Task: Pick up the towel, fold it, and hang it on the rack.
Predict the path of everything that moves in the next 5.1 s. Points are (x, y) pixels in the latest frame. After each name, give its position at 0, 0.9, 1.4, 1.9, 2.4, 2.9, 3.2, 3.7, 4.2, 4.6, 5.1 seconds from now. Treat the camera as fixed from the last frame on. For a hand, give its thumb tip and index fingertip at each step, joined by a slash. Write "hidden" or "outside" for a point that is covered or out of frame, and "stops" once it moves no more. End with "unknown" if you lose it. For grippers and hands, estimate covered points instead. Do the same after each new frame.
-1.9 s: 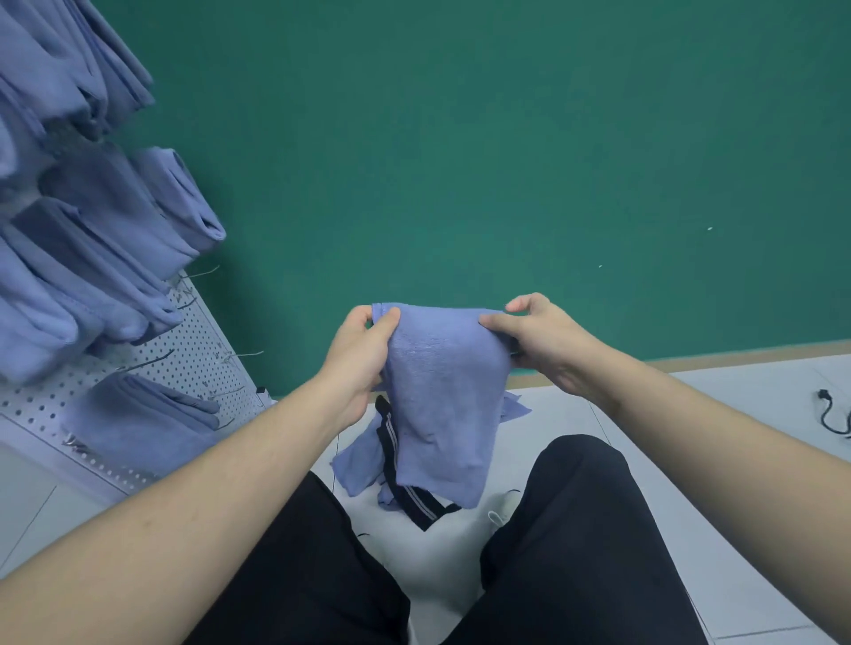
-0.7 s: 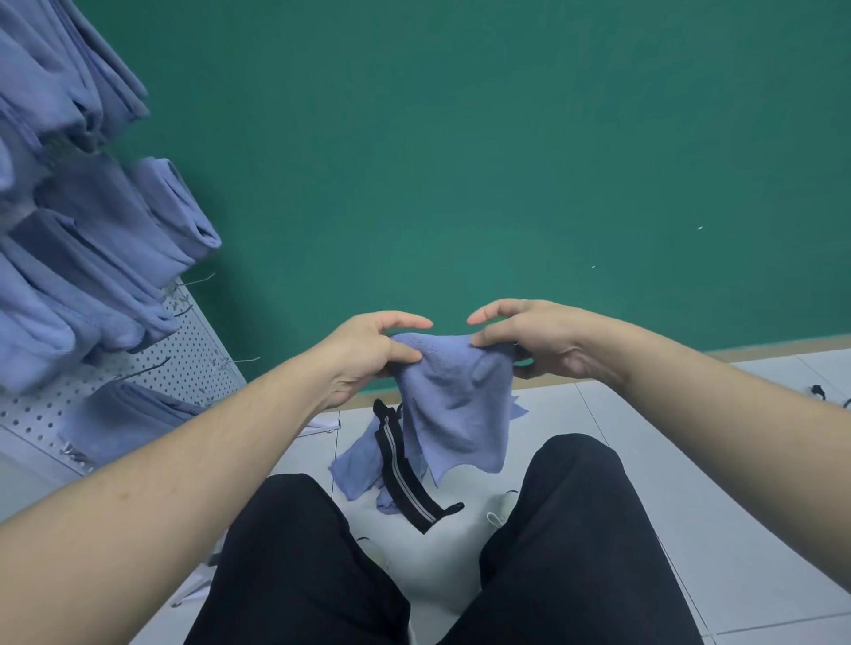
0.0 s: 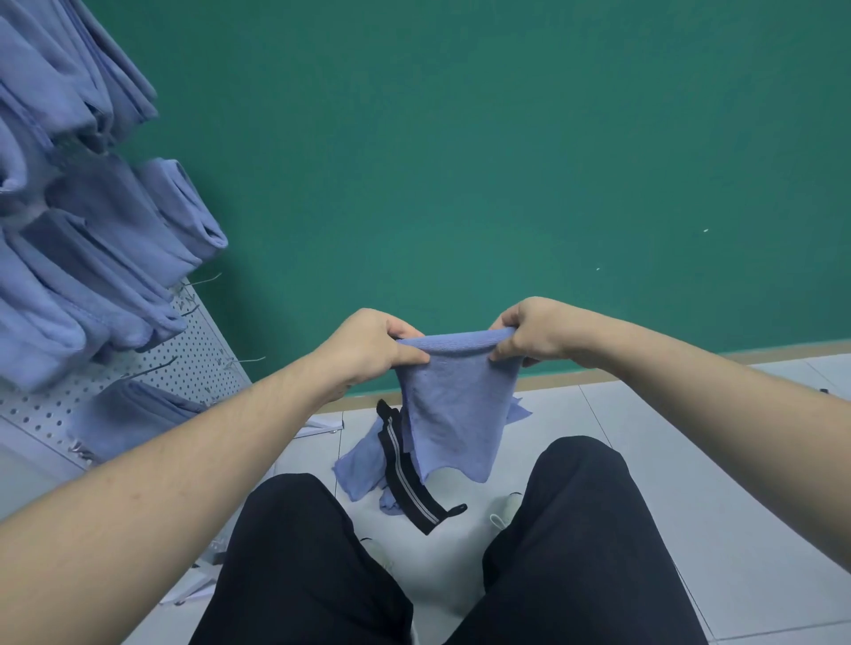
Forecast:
blue towel: (457, 400) (468, 378) (459, 364) (448, 378) (460, 390) (443, 396) (433, 384) (439, 370) (406, 375) (416, 380) (375, 367)
left hand: (424, 359)/(428, 353) (416, 293)/(413, 292) (433, 319)/(430, 306) (426, 321)/(428, 321) (434, 328)/(431, 346) (433, 320)/(440, 332) (444, 299)/(446, 317) (407, 272)/(425, 278) (336, 295)/(355, 301) (320, 353)/(333, 343) (362, 348)/(366, 327)
right hand: (491, 357)/(489, 353) (496, 274)/(516, 309) (482, 275)/(480, 283) (463, 316)/(491, 312) (468, 311)/(500, 327) (447, 332)/(445, 322) (459, 339)/(426, 316) (433, 368)/(444, 348) (425, 367)/(424, 378) (403, 342)/(417, 365) (353, 354)/(362, 346)

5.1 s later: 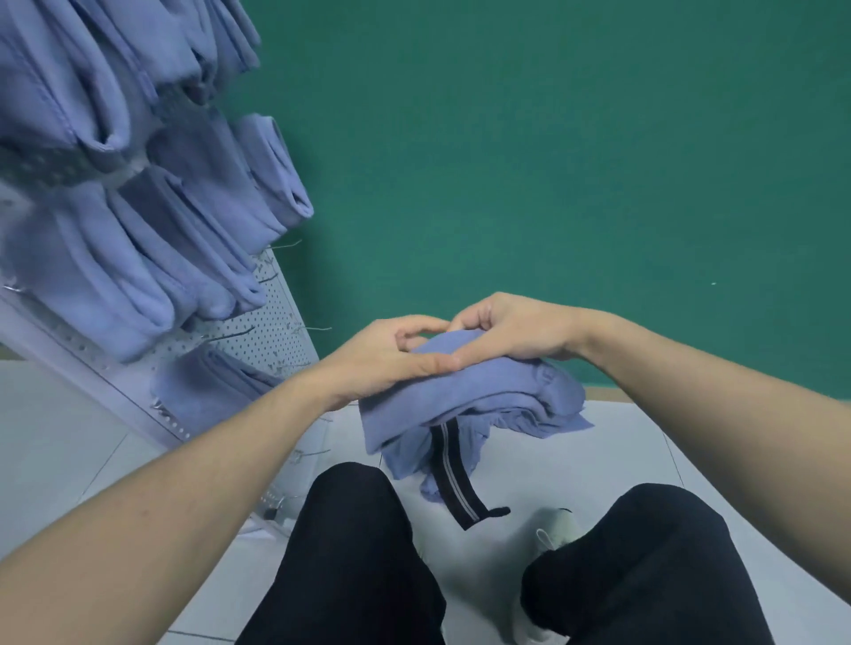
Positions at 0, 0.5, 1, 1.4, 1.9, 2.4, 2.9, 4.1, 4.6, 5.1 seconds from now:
blue towel: (465, 386) (373, 355) (306, 355) (284, 350) (279, 354) (281, 361) (270, 363) (260, 351) stops
left hand: (457, 365)/(458, 334) (376, 334)/(359, 331) (295, 334)/(293, 328) (266, 327)/(252, 297) (237, 334)/(230, 319) (251, 364)/(225, 323) (271, 369)/(217, 330) (377, 378)/(353, 362) (439, 381)/(431, 377) (466, 418)/(463, 414)
right hand: (443, 366)/(453, 359) (358, 304)/(366, 298) (329, 339)/(305, 304) (301, 312)/(279, 298) (271, 316)/(246, 303) (249, 334)/(245, 322) (247, 333)/(236, 328) (370, 350)/(367, 344) (494, 382)/(489, 385) (487, 424)/(483, 427)

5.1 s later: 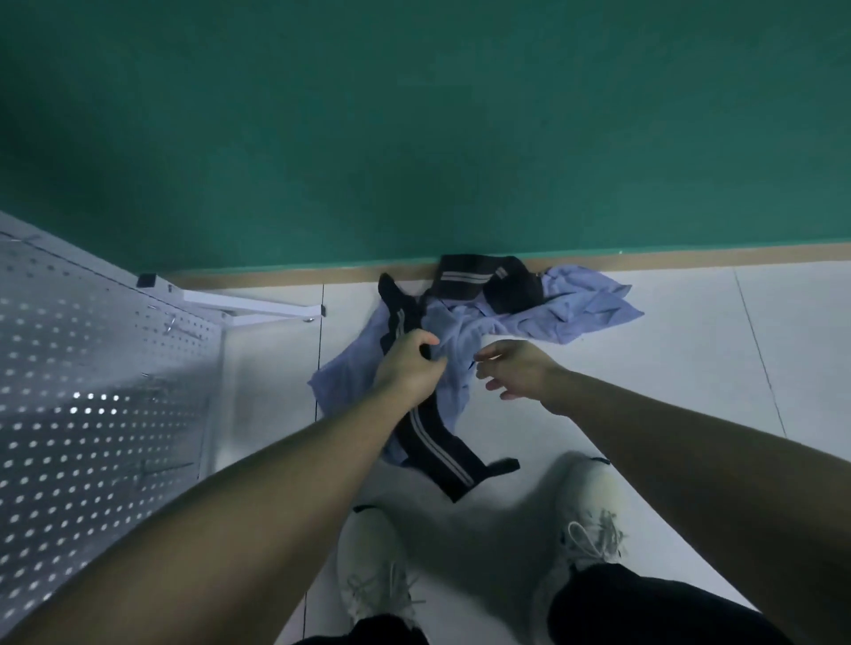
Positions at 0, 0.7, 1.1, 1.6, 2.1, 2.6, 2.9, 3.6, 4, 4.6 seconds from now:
blue towel: (452, 352) (450, 361) (508, 357) (553, 554) hidden hidden hidden hidden hidden hidden
left hand: (444, 356)/(438, 344) (444, 390)/(430, 370) (489, 355)/(464, 363) (631, 367)/(469, 465) unknown
right hand: (483, 364)/(476, 364) (476, 337)/(483, 341) (558, 252)/(574, 276) (745, 328)/(808, 329) unknown

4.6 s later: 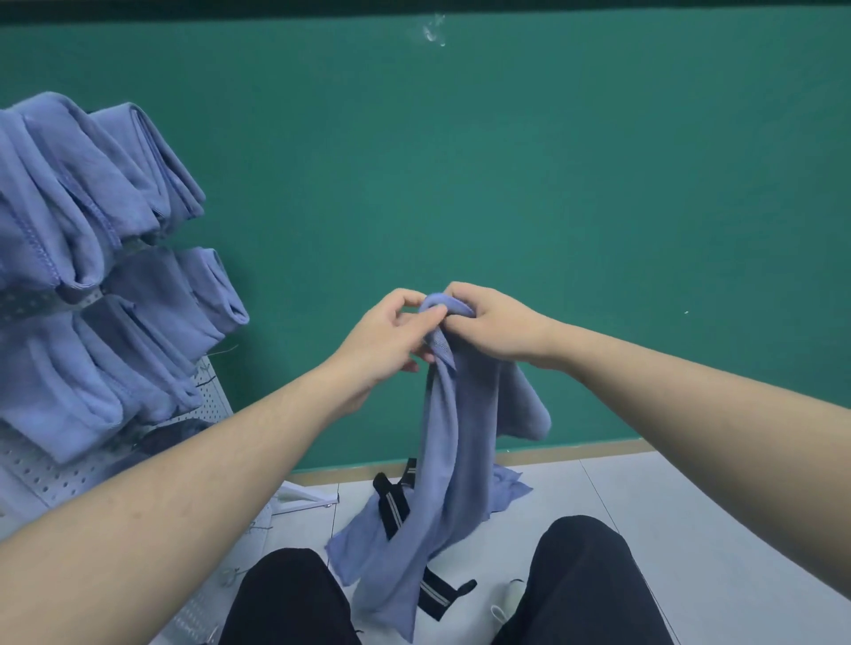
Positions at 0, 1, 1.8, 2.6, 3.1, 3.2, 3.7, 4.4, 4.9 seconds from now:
blue towel: (459, 428) (438, 437) (445, 441) (453, 503) (428, 504) (429, 506) (437, 538) (432, 518) (430, 514)
left hand: (440, 311)/(436, 313) (381, 303)/(387, 311) (356, 329)/(350, 333) (427, 378)/(431, 379) (421, 395)/(421, 392) (421, 397)/(423, 397) (426, 418)/(428, 427) (418, 407)/(421, 412) (419, 405)/(427, 415)
right hand: (440, 316)/(444, 321) (503, 373)/(531, 368) (538, 348)/(562, 341) (438, 369)/(457, 378) (431, 399)/(431, 398) (428, 396)/(432, 398) (429, 412)/(426, 413) (431, 408)/(437, 413) (433, 421)/(444, 397)

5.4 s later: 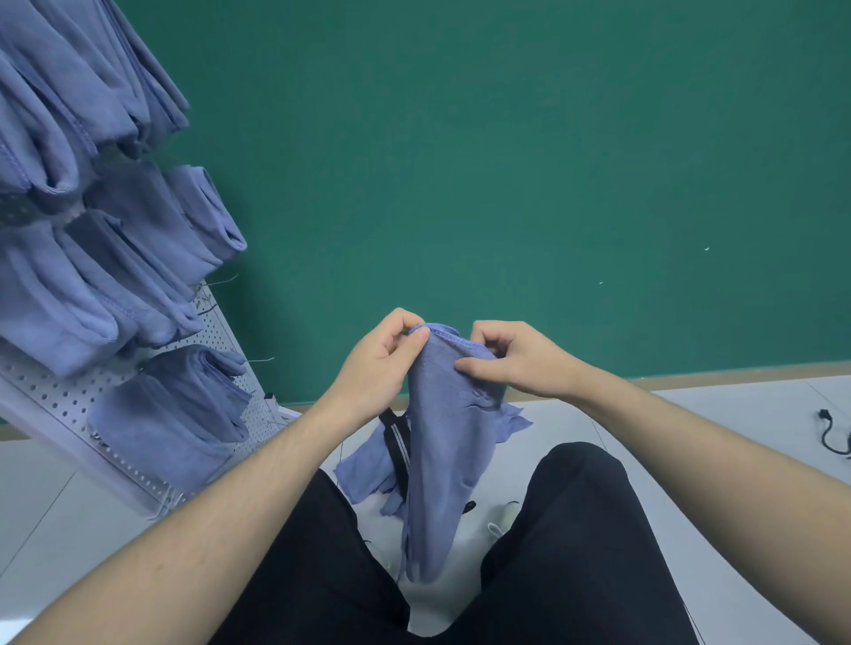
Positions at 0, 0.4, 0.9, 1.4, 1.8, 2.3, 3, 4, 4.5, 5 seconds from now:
blue towel: (447, 436) (452, 423) (455, 422) (467, 408) (456, 389) (467, 410) (472, 421) (469, 423) (430, 419) (457, 431)
left hand: (428, 327)/(432, 344) (424, 321)/(426, 340) (428, 322)/(430, 337) (399, 302)/(406, 314) (401, 284)/(447, 302) (431, 310)/(445, 309) (428, 365)/(433, 358) (427, 373)/(439, 369) (409, 347)/(414, 343) (411, 362)/(405, 345)
right hand: (459, 367)/(485, 364) (505, 378)/(521, 365) (507, 356)/(539, 346) (497, 320)/(510, 282) (499, 257)/(488, 267) (490, 292)/(463, 342) (467, 332)/(459, 344) (483, 338)/(469, 344) (474, 369)/(471, 381) (479, 351)/(502, 368)

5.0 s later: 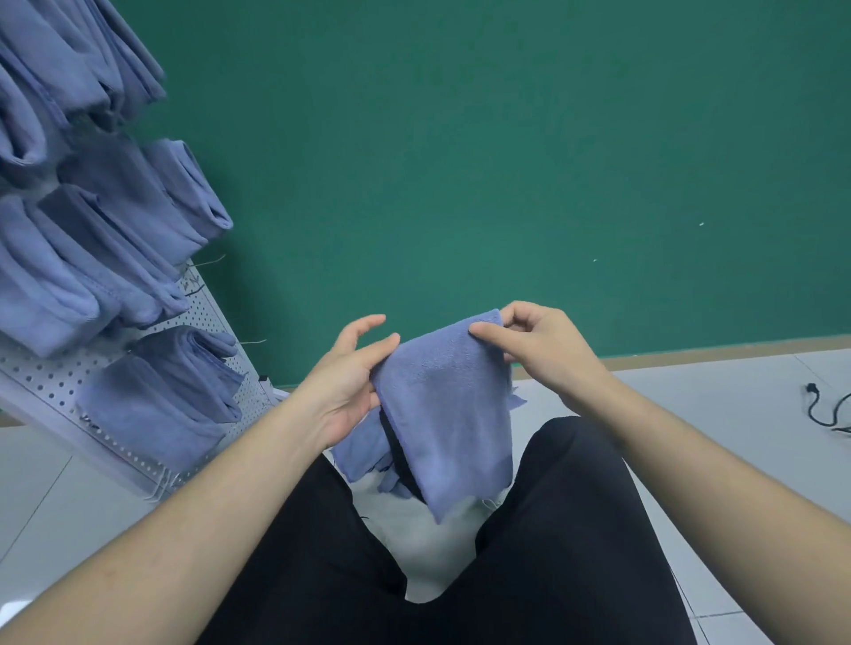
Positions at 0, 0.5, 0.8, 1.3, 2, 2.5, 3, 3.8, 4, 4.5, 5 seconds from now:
blue towel: (448, 406) (445, 394) (450, 398) (454, 386) (455, 374) (449, 395) (450, 375) (435, 392) (427, 391) (436, 378) (430, 375)
left hand: (402, 338)/(396, 321) (407, 339)/(414, 316) (415, 331)/(422, 316) (415, 345)/(429, 325) (415, 323)/(402, 330) (412, 306)/(408, 319) (427, 325)/(412, 335) (427, 313)/(440, 324) (434, 319)/(435, 315) (404, 299)/(423, 298) (370, 283)/(388, 283)
right hand: (469, 325)/(493, 343) (491, 298)/(490, 295) (469, 315)/(468, 324) (482, 333)/(477, 317) (483, 310)/(486, 313) (447, 331)/(462, 309) (468, 328)/(490, 333) (460, 324)/(427, 325) (455, 348)/(421, 315) (430, 351)/(442, 327) (423, 373)/(429, 366)

